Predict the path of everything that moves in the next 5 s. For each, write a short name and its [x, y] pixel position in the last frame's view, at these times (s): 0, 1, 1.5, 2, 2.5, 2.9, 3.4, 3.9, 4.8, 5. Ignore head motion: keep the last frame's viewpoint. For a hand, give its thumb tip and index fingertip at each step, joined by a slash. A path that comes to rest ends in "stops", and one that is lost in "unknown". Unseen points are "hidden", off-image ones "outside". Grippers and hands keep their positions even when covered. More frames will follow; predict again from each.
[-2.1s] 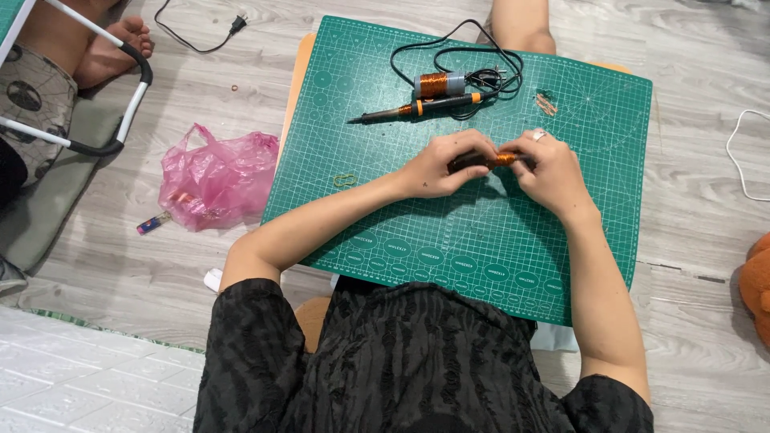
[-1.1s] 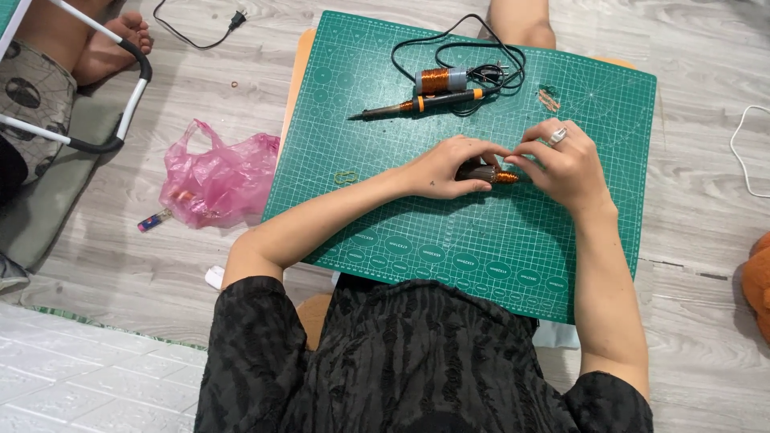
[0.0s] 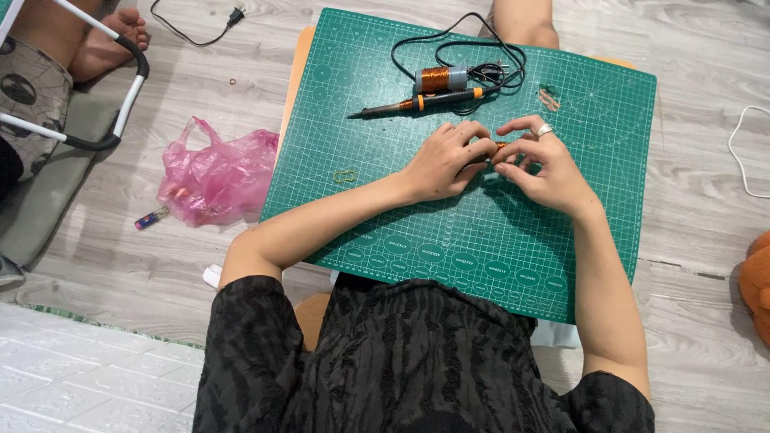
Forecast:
brown screwdriver wrapped with copper wire: [484, 154] [461, 138] [460, 138] [456, 150] [455, 149] [454, 148] [450, 146] [447, 140] stops
left hand: [485, 160]/[493, 154] [462, 119]/[479, 92] [475, 126]/[482, 124] [478, 133]/[480, 126] [475, 135]/[477, 127] [473, 134]/[476, 126] [469, 131]/[467, 122] [462, 118]/[454, 107] [461, 113]/[445, 105] [461, 111]/[443, 107]
right hand: [498, 162]/[496, 160] [501, 155]/[498, 150] [496, 156]/[494, 155] [500, 149]/[497, 148] [501, 149]/[496, 147] [500, 149]/[496, 147] [497, 142]/[497, 135] [476, 161]/[476, 160] [467, 173]/[475, 181] [465, 187]/[467, 193]

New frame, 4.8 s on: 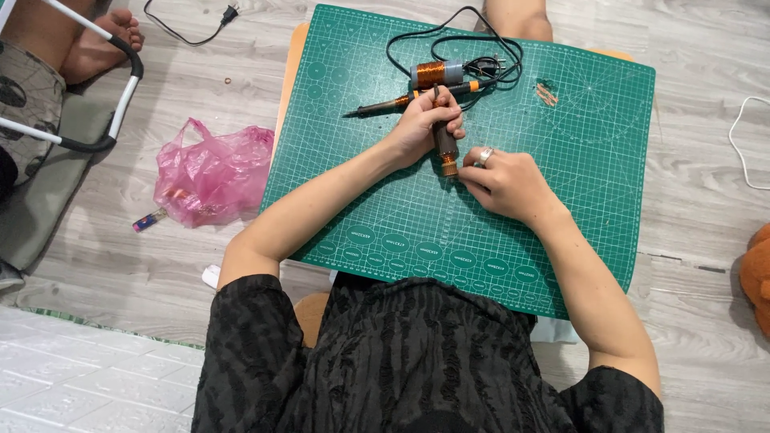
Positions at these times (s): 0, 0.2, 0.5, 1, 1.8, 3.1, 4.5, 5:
left hand: [456, 110]/[440, 103] [456, 109]/[438, 105] [458, 110]/[442, 104] [463, 118]/[450, 109] [460, 112]/[446, 106] [467, 120]/[462, 112] [464, 119]/[453, 113] [466, 120]/[455, 113]
right hand: [464, 171]/[471, 179] [461, 185]/[464, 191] [476, 174]/[477, 174] [480, 164]/[483, 158] [456, 188]/[460, 195] [470, 175]/[474, 174] [500, 157]/[512, 158] [474, 165]/[481, 168]

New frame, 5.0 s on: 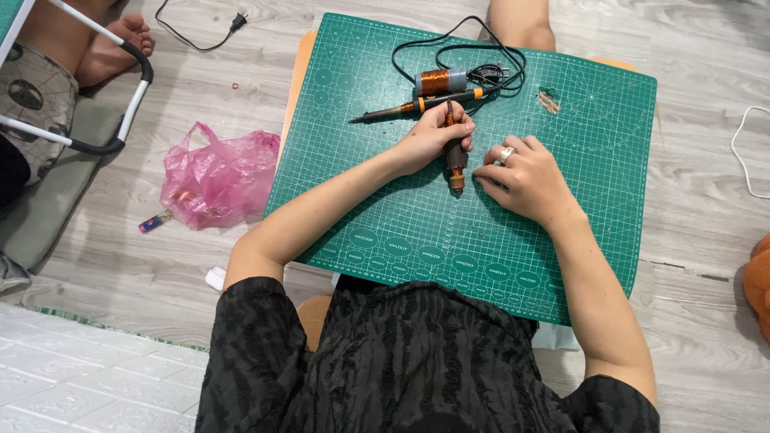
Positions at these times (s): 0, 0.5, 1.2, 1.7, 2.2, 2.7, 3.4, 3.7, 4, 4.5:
left hand: [469, 125]/[458, 118] [468, 125]/[458, 118] [469, 125]/[457, 117] [468, 125]/[456, 118] [465, 121]/[451, 114] [469, 126]/[457, 123] [470, 126]/[458, 118] [459, 113]/[444, 110] [464, 120]/[452, 114] [472, 131]/[459, 122]
right hand: [476, 170]/[484, 173] [484, 167]/[478, 175] [473, 184]/[471, 195] [468, 195]/[471, 204] [488, 178]/[479, 176] [538, 142]/[558, 160] [480, 173]/[485, 176] [473, 180]/[485, 187] [499, 174]/[514, 180] [581, 130]/[599, 171]

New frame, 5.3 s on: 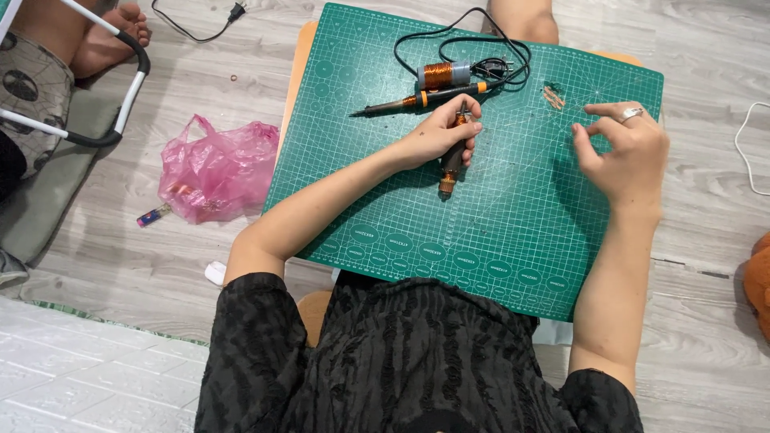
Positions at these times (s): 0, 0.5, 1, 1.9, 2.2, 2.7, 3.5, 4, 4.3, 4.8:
left hand: [479, 126]/[479, 119] [469, 115]/[473, 107] [463, 106]/[464, 100] [473, 117]/[475, 112] [472, 116]/[476, 112] [466, 107]/[469, 102] stops
right hand: [582, 125]/[589, 138] [476, 172]/[480, 173] [484, 174]/[485, 175] [503, 156]/[517, 168] [477, 164]/[480, 172] [477, 166]/[481, 168] [535, 146]/[538, 143] [474, 169]/[480, 171] [475, 184]/[473, 180] [527, 144]/[530, 145]

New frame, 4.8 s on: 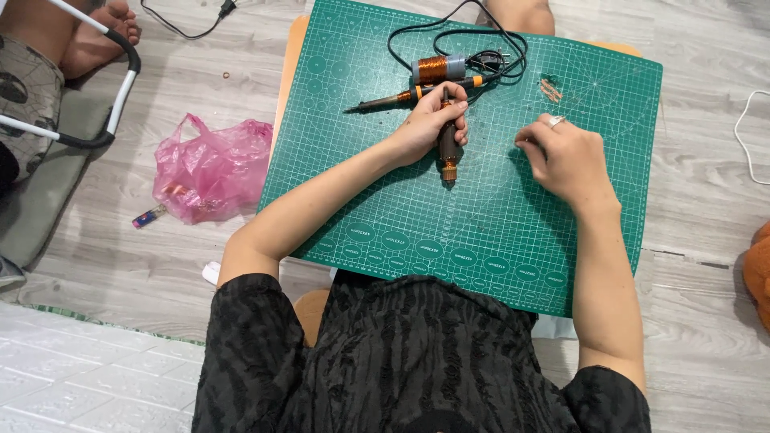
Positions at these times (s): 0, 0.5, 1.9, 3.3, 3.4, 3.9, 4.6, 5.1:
brown screwdriver wrapped with copper wire: [446, 137] [447, 137] [447, 139] [438, 155] stops
left hand: [461, 102]/[465, 96] [461, 102]/[465, 94] [464, 104]/[463, 99] [471, 128]/[471, 121] stops
right hand: [522, 138]/[525, 139] [468, 171]/[475, 171] [540, 137]/[532, 131] [718, 113]/[704, 151] [717, 120]/[703, 154] [724, 121]/[696, 150] [679, 108]/[661, 128] [480, 152]/[476, 145]

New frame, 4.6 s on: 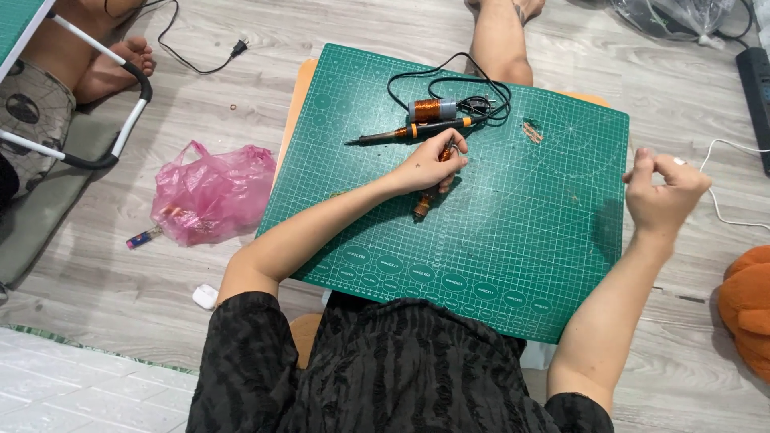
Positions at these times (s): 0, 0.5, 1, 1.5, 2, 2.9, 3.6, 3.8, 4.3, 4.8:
brown screwdriver wrapped with copper wire: [434, 183] [433, 186] [441, 162] [438, 175] [454, 185] [469, 188] [466, 173] [465, 168] [468, 167] [473, 192]
left hand: [466, 161]/[464, 154] [463, 162]/[466, 155] [470, 155]/[459, 157] [461, 172]/[459, 168] [473, 194]/[464, 176] [474, 202]/[482, 166] [477, 183]/[477, 169] [477, 178]/[478, 163] [479, 178]/[484, 164] [480, 204]/[488, 185]
right hand: [644, 152]/[629, 168] [469, 182]/[466, 176] [480, 176]/[467, 174] [478, 176]/[466, 178] [484, 172]/[474, 171] [495, 174]/[491, 172] [496, 172]/[492, 174] [498, 174]/[489, 173] [502, 176]/[490, 168] [496, 171]/[496, 169]

